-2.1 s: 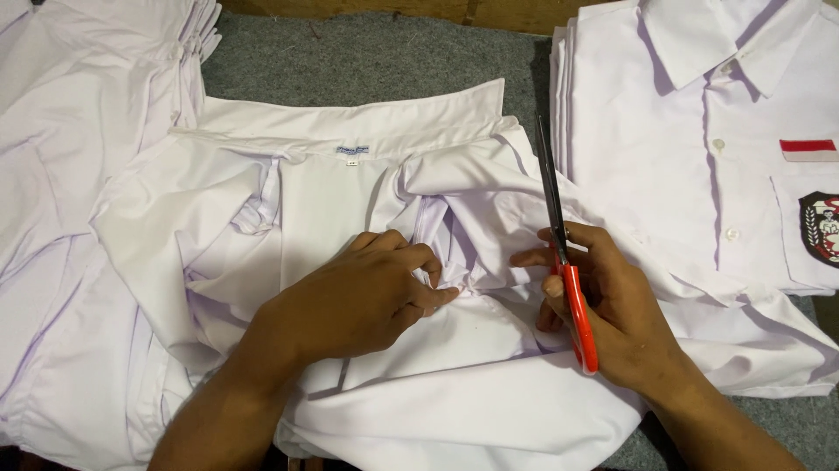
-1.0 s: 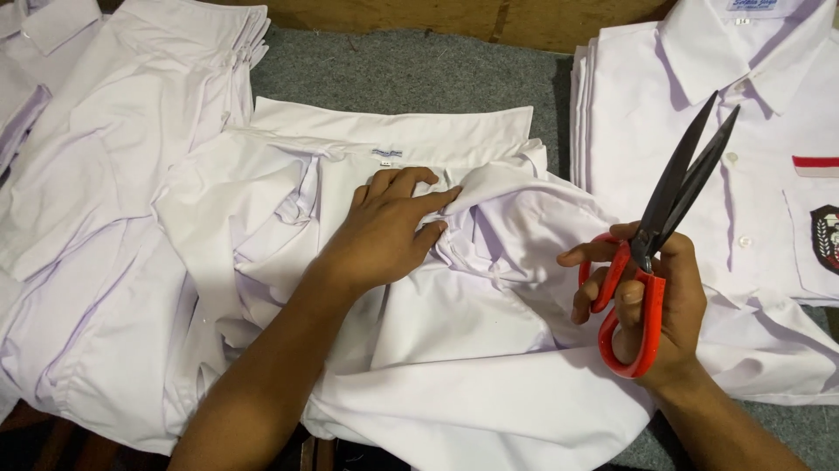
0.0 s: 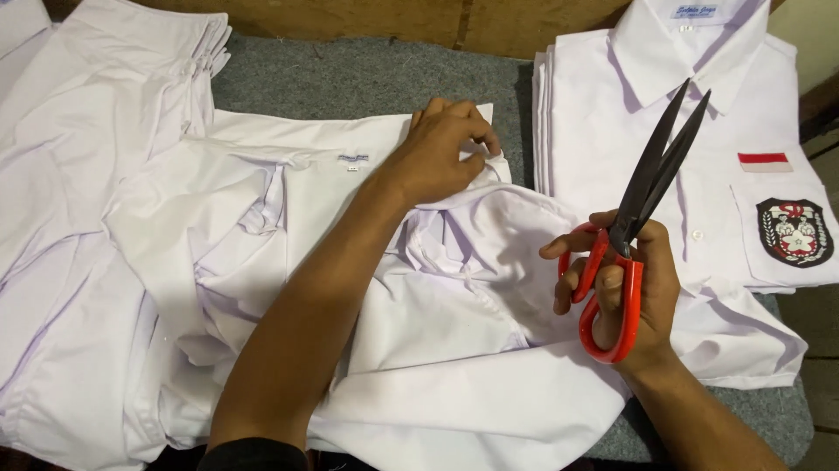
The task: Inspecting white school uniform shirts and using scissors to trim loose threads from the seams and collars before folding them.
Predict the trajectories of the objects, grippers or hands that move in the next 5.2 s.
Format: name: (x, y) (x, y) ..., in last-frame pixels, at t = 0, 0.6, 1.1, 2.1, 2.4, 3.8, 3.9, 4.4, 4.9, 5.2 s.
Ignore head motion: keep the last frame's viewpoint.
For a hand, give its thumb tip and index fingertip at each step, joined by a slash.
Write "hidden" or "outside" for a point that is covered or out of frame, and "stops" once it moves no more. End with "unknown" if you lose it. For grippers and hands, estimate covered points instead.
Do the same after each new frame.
red-handled scissors: (621, 235) (752, 176) (713, 207) stops
white school shirt with pocket badge: (406, 281) (405, 273) (399, 275) (398, 285) (392, 279) (364, 308) (352, 308) stops
left hand: (484, 156)/(503, 153) (459, 138)/(474, 136) (432, 94)/(437, 88) (363, 45)/(365, 26) (366, 49)/(370, 27) (389, 305)/(402, 272) (373, 313)/(387, 302) (376, 351)/(390, 318) (373, 343)/(382, 319) (372, 346)/(382, 307)
right hand: (612, 273)/(603, 232) (722, 209)/(764, 169) (741, 234)/(764, 217) unknown

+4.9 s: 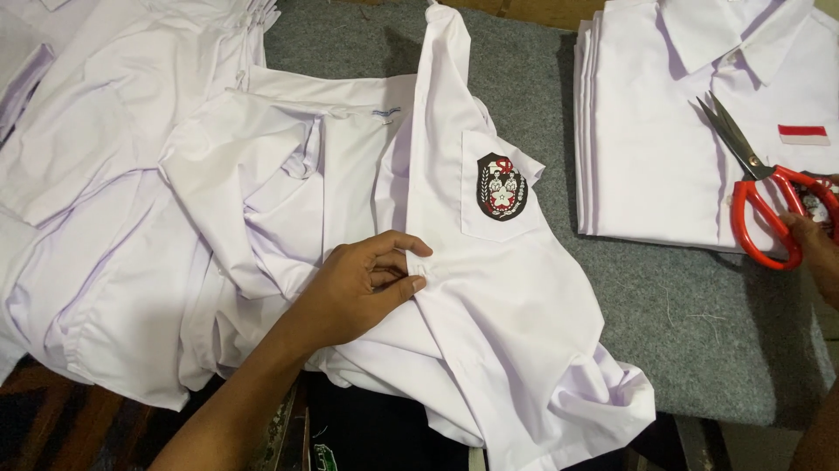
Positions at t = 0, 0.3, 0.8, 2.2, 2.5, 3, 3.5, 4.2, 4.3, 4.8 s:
red-handled scissors: (759, 167) (759, 169) (760, 237) (505, 335) (507, 337) (627, 324) (699, 335) (833, 360) outside outside
left hand: (422, 282)/(430, 263) (422, 284)/(431, 251) (423, 282)/(428, 239) (432, 286)/(403, 235) (431, 286)/(404, 235) (418, 280)/(426, 247) (434, 263)/(434, 262) (639, 268)/(634, 268) (731, 340)/(798, 319) (555, 252)/(596, 244)
right hand: (784, 210)/(822, 177) (759, 185)/(786, 163) (694, 341)/(736, 260) (527, 392)/(521, 324) (526, 394)/(524, 325) (628, 380)/(637, 317) (677, 378)/(694, 330) (751, 365)/(748, 326) (816, 379)/(783, 339) (835, 386)/(805, 335)

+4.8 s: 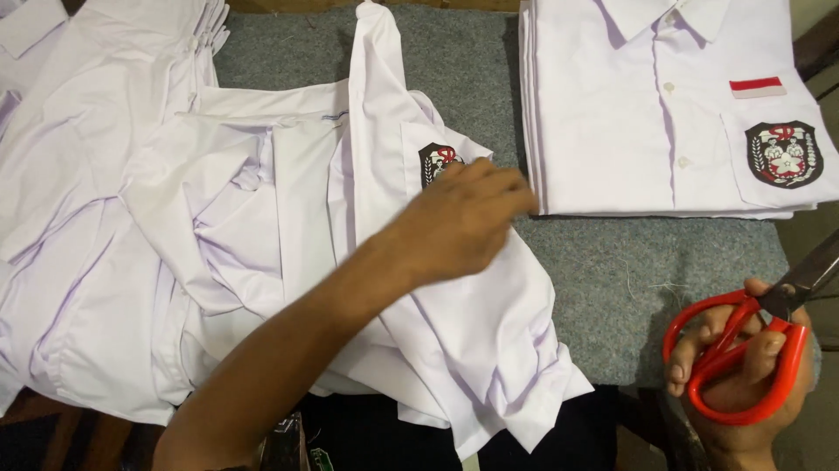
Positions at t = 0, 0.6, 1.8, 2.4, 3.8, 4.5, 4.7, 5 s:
red-handled scissors: (781, 300) (770, 296) (542, 269) (538, 262) (549, 256) (594, 252) (593, 251) (567, 239)
left hand: (498, 229)/(537, 217) (461, 212)/(460, 221) (450, 190)/(451, 206) (452, 191)/(453, 207) (445, 178)/(451, 191) unknown
right hand: (774, 331)/(751, 284) (766, 331)/(742, 285) (557, 314)/(549, 258) (551, 303)/(541, 253) (564, 296)/(554, 247) (599, 290)/(605, 245) (598, 291)/(605, 245) (586, 288)/(574, 230)

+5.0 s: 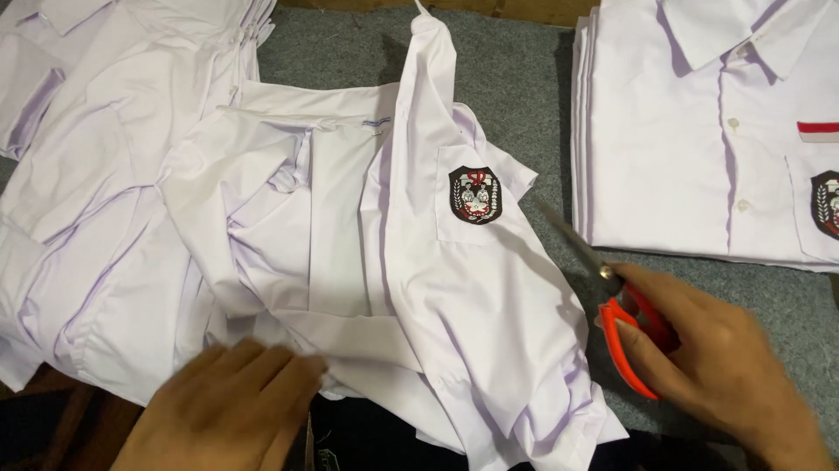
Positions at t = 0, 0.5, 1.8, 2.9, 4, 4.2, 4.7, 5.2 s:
red-handled scissors: (610, 277) (537, 243) (527, 270) (532, 265) (529, 268) stops
left hand: (311, 386)/(321, 367) (426, 251)/(427, 237) (414, 231)/(416, 243) (427, 240)/(427, 247) (424, 230)/(422, 239) stops
right hand: (627, 332)/(618, 269) (559, 274)/(537, 236) (548, 298)/(532, 253) (551, 291)/(538, 248) (553, 301)/(532, 251) (553, 303)/(532, 251) stops

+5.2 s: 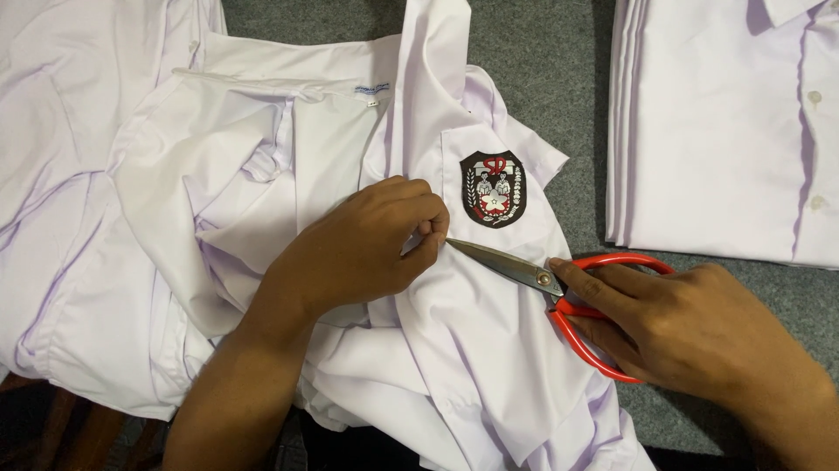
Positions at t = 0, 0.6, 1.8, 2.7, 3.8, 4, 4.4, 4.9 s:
red-handled scissors: (548, 280) (549, 281) (548, 279) (540, 274) (581, 245) (575, 249) (560, 253) (543, 249)
left hand: (428, 234)/(426, 246) (428, 234)/(423, 248) (428, 234)/(425, 249) (429, 235)/(426, 247) (251, 450)/(242, 431) (362, 304)/(361, 299) (435, 208)/(433, 194) (430, 190)/(423, 204)
right hand: (581, 325)/(555, 263) (581, 325)/(555, 266) (573, 317)/(556, 258) (573, 316)/(551, 256) (606, 286)/(596, 227) (597, 288)/(590, 229) (582, 289)/(569, 231) (566, 285)/(571, 230)

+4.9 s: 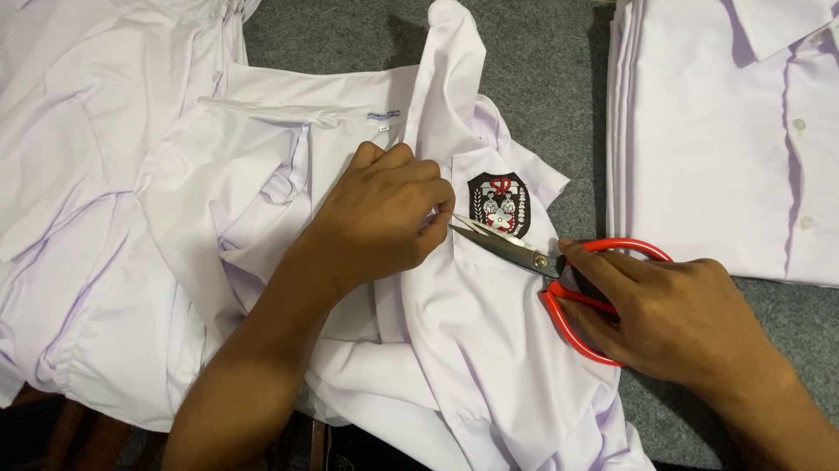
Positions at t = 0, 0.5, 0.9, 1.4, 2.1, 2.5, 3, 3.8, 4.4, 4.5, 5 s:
red-handled scissors: (545, 264) (545, 259) (546, 261) (546, 259) (581, 248) (630, 255) (788, 164) outside stops
white school shirt with pocket badge: (393, 255) (394, 253) (393, 256) (393, 254) (400, 263) (400, 263) (400, 263) (430, 244) (437, 260) (438, 253) (454, 254)
left hand: (438, 209)/(431, 222) (435, 224)/(436, 215) (437, 215)/(429, 224) (436, 217)/(429, 226) (368, 299)/(365, 315) (91, 209)/(89, 210) (360, 343)/(370, 275) (333, 25)/(356, 7) (299, 53)/outside (299, 30)/outside (391, 14)/(418, 33)
right hand: (568, 298)/(572, 246) (575, 299)/(570, 243) (576, 300)/(568, 243) (570, 295)/(565, 241) (596, 275)/(595, 222) (620, 274)/(628, 220) (741, 195)/(780, 141) (625, 206)/(645, 123) (553, 125)/(547, 119) (641, 79)/(631, 71) outside

